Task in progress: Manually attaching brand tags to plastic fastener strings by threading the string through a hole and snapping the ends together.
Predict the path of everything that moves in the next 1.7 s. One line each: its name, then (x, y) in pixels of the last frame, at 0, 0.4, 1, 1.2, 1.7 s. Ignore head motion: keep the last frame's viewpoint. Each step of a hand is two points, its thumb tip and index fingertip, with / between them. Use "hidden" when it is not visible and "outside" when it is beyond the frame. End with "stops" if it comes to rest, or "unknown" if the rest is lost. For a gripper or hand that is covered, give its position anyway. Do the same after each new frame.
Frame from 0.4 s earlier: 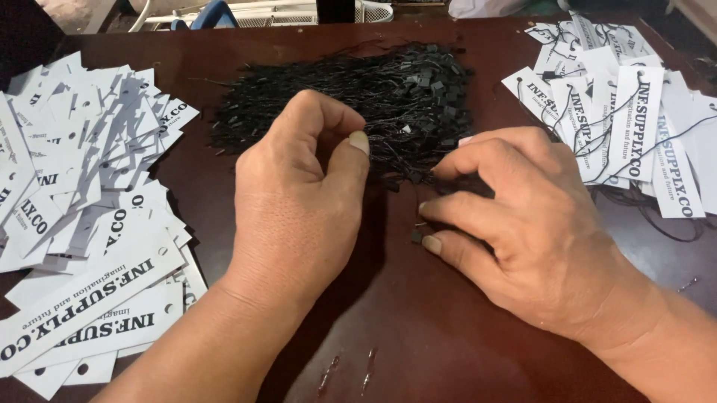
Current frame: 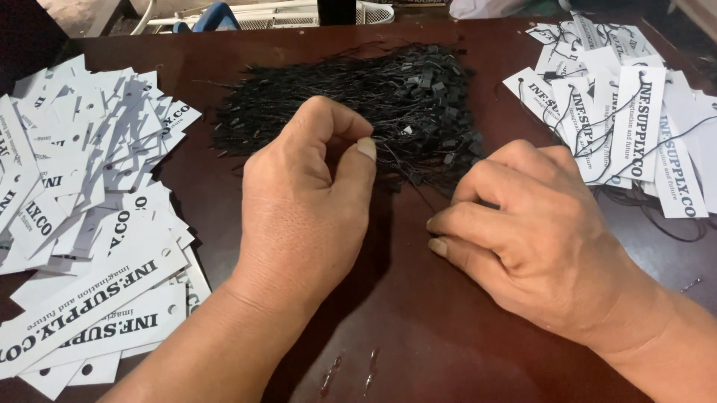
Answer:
black plastic fastener string: (410, 182) (453, 198) (518, 150) (517, 150) (493, 144)
left hand: (360, 146)/(365, 149) (433, 189)/(441, 138) (430, 170)/(430, 170) (412, 168)/(413, 169) (370, 146)/(369, 157)
right hand: (432, 229)/(437, 232) (465, 199)/(476, 202) (609, 117)/(608, 127) (635, 118)/(625, 119) (598, 118)/(613, 107)

